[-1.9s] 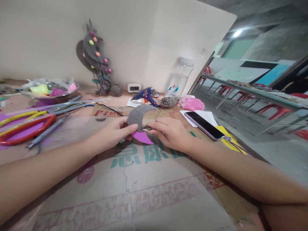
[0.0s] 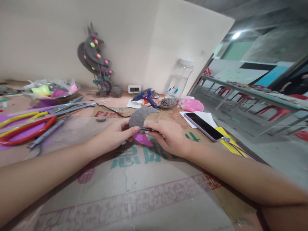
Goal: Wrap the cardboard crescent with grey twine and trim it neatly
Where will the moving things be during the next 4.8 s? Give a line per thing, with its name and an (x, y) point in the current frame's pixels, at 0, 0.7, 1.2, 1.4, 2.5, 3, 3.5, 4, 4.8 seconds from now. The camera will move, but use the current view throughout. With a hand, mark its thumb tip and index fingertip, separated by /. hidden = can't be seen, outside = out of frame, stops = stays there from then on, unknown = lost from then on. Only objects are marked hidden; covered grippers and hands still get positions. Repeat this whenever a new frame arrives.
twine-wrapped cardboard crescent: (137, 121) (137, 120) (142, 132) (141, 128) (140, 122) stops
small metal thread snips: (148, 130) (150, 128) (150, 128) (149, 132) (153, 134) (152, 133) (152, 129) (151, 121) (149, 121)
left hand: (141, 128)/(142, 131) (140, 127)/(140, 131) (142, 133)/(144, 130) (141, 132)/(140, 135) (137, 121)/(135, 128) (138, 122)/(137, 127) (139, 122)/(135, 129) (139, 122)/(136, 128) (138, 122)/(136, 127)
right hand: (152, 134)/(145, 126) (153, 128)/(150, 127) (150, 130)/(148, 127) (148, 134)/(147, 131) (146, 138)/(147, 137) (145, 138)/(144, 136) (148, 132)/(147, 132) (155, 121)/(145, 124) (152, 124)/(145, 119)

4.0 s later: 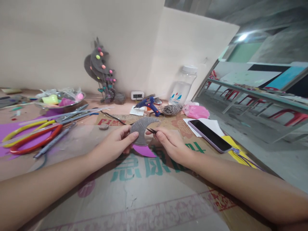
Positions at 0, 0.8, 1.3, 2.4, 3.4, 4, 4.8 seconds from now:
small metal thread snips: (152, 131) (151, 131) (157, 129) (156, 141) (156, 142) (156, 141) (149, 139)
left hand: (140, 132)/(137, 138) (139, 133)/(137, 136) (138, 132)/(137, 134) (141, 138)/(135, 145) (136, 132)/(135, 141) (138, 133)/(134, 139) (142, 140)/(139, 143)
right hand: (157, 131)/(147, 134) (154, 134)/(146, 128) (155, 134)/(151, 125) (147, 142)/(152, 149) (148, 143)/(151, 148) (151, 143)/(151, 148) (152, 140)/(148, 132)

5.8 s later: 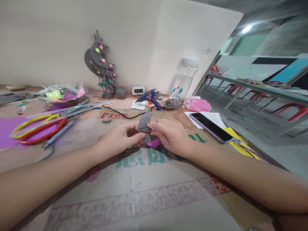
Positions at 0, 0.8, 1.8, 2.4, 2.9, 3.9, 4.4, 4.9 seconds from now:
twine-wrapped cardboard crescent: (144, 126) (144, 125) (145, 125) (146, 125) (145, 129) (149, 133) (150, 135) (149, 141)
small metal thread snips: (149, 131) (149, 130) (148, 131) (162, 123) (160, 134) (162, 125) (161, 123) (161, 130)
left hand: (146, 135)/(144, 139) (146, 134)/(143, 138) (146, 135)/(143, 139) (146, 132)/(144, 136) (144, 128)/(140, 137) (148, 136)/(147, 133) (148, 137)/(151, 123) (148, 135)/(149, 128)
right hand: (153, 131)/(149, 127) (154, 131)/(149, 126) (153, 133)/(149, 128) (154, 128)/(155, 119) (153, 135)/(152, 136) (152, 127)/(162, 135) (153, 128)/(160, 134) (149, 133)/(161, 138)

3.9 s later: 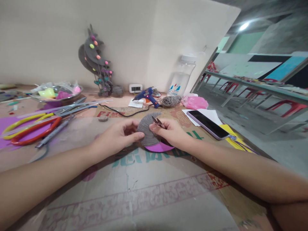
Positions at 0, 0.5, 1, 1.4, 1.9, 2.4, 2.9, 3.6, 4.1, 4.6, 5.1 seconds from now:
twine-wrapped cardboard crescent: (146, 131) (147, 133) (146, 139) (145, 139) (146, 132) (143, 125) stops
small metal thread snips: (159, 123) (158, 121) (158, 128) (156, 129) (156, 125) (152, 127) stops
left hand: (145, 134)/(144, 131) (145, 135)/(148, 120) (145, 133)/(146, 125) (142, 129)/(145, 126) (144, 135)/(148, 120) (143, 130)/(144, 115) stops
right hand: (149, 125)/(160, 133) (150, 126)/(157, 132) (146, 130)/(159, 136) (147, 131)/(161, 135) (150, 126)/(155, 132) (154, 130)/(149, 124) stops

